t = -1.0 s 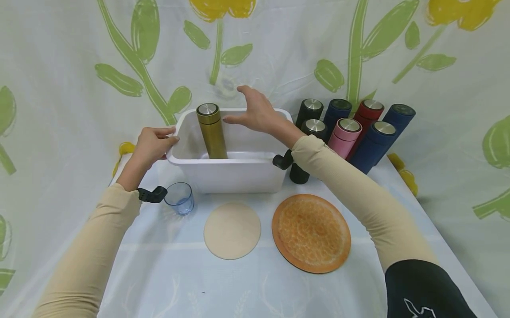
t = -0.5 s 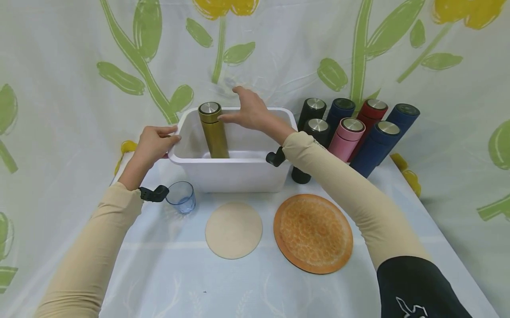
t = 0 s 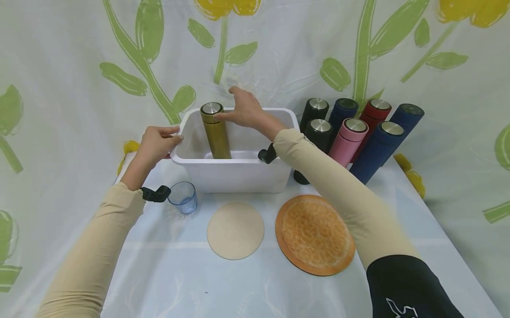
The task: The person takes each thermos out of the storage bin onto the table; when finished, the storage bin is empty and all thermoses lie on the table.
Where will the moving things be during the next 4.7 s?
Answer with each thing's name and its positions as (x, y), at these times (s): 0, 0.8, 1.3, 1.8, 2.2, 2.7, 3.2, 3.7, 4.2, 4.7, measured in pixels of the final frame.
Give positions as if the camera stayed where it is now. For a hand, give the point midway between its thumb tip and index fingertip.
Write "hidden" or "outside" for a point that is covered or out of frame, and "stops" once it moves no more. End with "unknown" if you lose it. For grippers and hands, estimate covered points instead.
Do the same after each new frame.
gold thermos with silver top: (217, 133) (217, 133) (216, 134) (216, 135) (213, 129) (217, 122) (227, 115) (238, 118) (251, 124) (273, 134)
right hand: (220, 102) (210, 105) (207, 114) (207, 118) (205, 111) (209, 107) (224, 104) (243, 115) (260, 122) (294, 138)

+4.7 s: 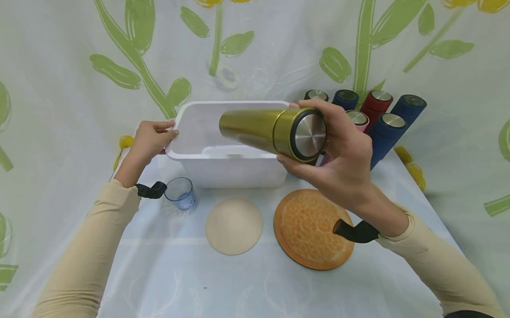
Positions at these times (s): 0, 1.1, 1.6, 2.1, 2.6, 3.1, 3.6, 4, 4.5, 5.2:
gold thermos with silver top: (269, 130) (336, 169) (363, 176) (396, 180) (424, 184) (431, 177) (424, 168) (425, 167) (420, 164) (410, 159)
right hand: (290, 133) (373, 181) (400, 186) (434, 184) (464, 189) (461, 175) (450, 161) (451, 159) (442, 156) (429, 146)

